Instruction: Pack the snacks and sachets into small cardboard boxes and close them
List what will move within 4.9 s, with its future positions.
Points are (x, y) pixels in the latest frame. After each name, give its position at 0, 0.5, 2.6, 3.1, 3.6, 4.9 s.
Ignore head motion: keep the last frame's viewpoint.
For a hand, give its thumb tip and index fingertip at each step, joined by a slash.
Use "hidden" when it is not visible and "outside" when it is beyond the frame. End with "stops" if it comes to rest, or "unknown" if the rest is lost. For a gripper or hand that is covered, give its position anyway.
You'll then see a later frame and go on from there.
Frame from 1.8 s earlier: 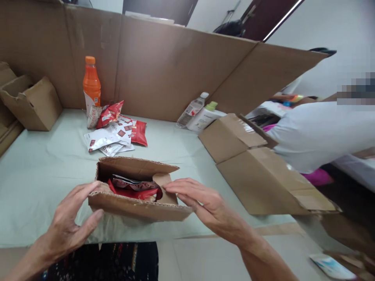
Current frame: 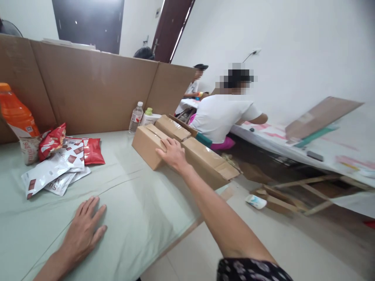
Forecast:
small cardboard box: outside outside hidden (93, 231) hidden hidden
white and red Squirrels snack bag: (30, 150) (30, 150) (30, 150) (30, 150) (30, 150) (33, 159)
red snack bag with food picture: (53, 141) (53, 141) (53, 141) (53, 141) (52, 150) (83, 183)
plain red snack bag: (93, 151) (93, 151) (93, 151) (92, 157) (81, 164) (81, 164)
left hand: (100, 221)/(105, 206) (104, 227)/(107, 211) outside outside/(15, 224) unknown
right hand: (158, 150)/(161, 142) (146, 150)/(148, 141) unknown

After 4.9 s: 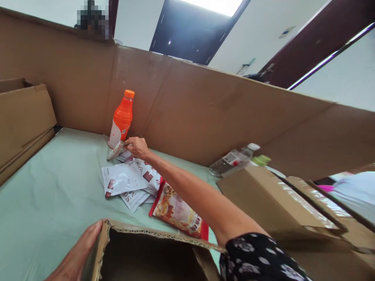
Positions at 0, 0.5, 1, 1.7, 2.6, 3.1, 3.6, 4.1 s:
white and red Squirrels snack bag: (117, 150) hidden hidden outside outside outside hidden hidden
red snack bag with food picture: (179, 211) (179, 211) (179, 211) (179, 211) (184, 206) hidden (150, 253) (141, 267)

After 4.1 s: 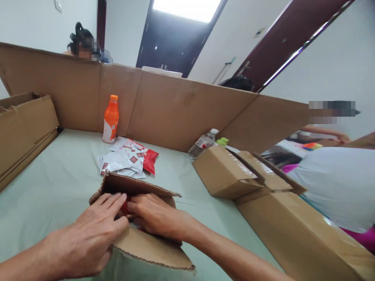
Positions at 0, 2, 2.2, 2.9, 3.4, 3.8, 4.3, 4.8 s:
small cardboard box: (141, 219) hidden (138, 221) (134, 214) (132, 208) (128, 205) (149, 208) (149, 201)
red snack bag with food picture: (125, 207) hidden (135, 209) (135, 209) (135, 209) (135, 209) (135, 209) hidden
white Super Meal sachet: (115, 162) (164, 231) (140, 186) (132, 192) (121, 192) (133, 192) (133, 192) hidden
right hand: (136, 220)/(131, 220) (158, 223)/(141, 211) (162, 196)/(151, 193) (148, 205)/(141, 197) (136, 203)/(131, 204) (149, 189)/(139, 183) (166, 180)/(158, 178) (162, 232)/(155, 202)

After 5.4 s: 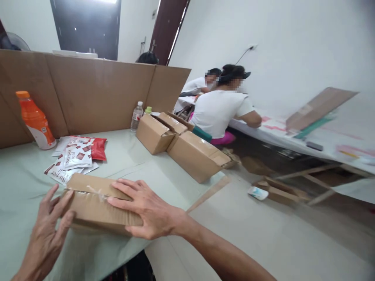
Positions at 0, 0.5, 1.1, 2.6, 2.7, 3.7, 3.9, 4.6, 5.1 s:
small cardboard box: (103, 203) (180, 165) stops
plain red snack bag: (98, 149) (98, 149) (98, 149) (96, 155) (96, 154) (120, 180) (118, 181) (70, 154) (51, 226)
left hand: (66, 211)/(70, 193) (98, 235)/(106, 217) (89, 276)/(102, 242) (31, 254)/(54, 235) (27, 248)/(45, 225) (9, 276)/(32, 257) outside/(33, 272) (17, 276)/(32, 268) (19, 270)/(26, 272)
right hand: (126, 231)/(105, 202) (193, 171)/(190, 157) (116, 171)/(118, 160) (95, 160)/(97, 158) (95, 159)/(96, 158) (120, 178)/(123, 175) (115, 181)/(118, 179) (71, 187)/(77, 170) (87, 212)/(78, 225)

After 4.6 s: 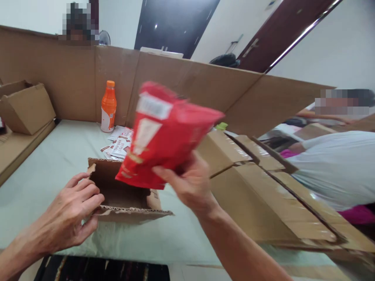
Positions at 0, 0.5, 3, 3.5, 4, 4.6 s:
small cardboard box: (124, 191) (127, 194) (135, 206) (133, 204) stops
plain red snack bag: (164, 137) (123, 187) (136, 205) stops
white Super Meal sachet: (122, 148) (122, 148) (122, 195) (128, 194) stops
white Super Meal sachet: (110, 149) (110, 149) (110, 149) (117, 156) (191, 109) (122, 193)
left hand: (97, 207)/(105, 208) (97, 204)/(98, 208) (109, 238)/(124, 215) unknown
right hand: (152, 165)/(160, 153) (153, 192)/(145, 199) (141, 202)/(135, 207) (122, 155)/(126, 151) (170, 135)/(173, 127) (131, 200)/(125, 198)

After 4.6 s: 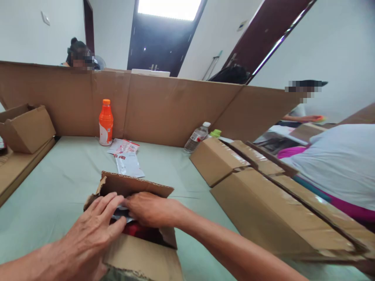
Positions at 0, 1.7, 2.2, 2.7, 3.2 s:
small cardboard box: (135, 222) (135, 218) (134, 215) (132, 215) (144, 207)
white Super Meal sachet: (123, 211) (133, 205) (133, 205) hidden hidden
left hand: (95, 261)/(122, 230) (85, 238)/(84, 194) (99, 222)/(106, 196) (99, 204)/(108, 195) (117, 208)/(123, 188)
right hand: (132, 218)/(126, 216) (186, 210)/(178, 205) (161, 196)/(159, 181) (163, 257)/(150, 217) (169, 240)/(159, 212)

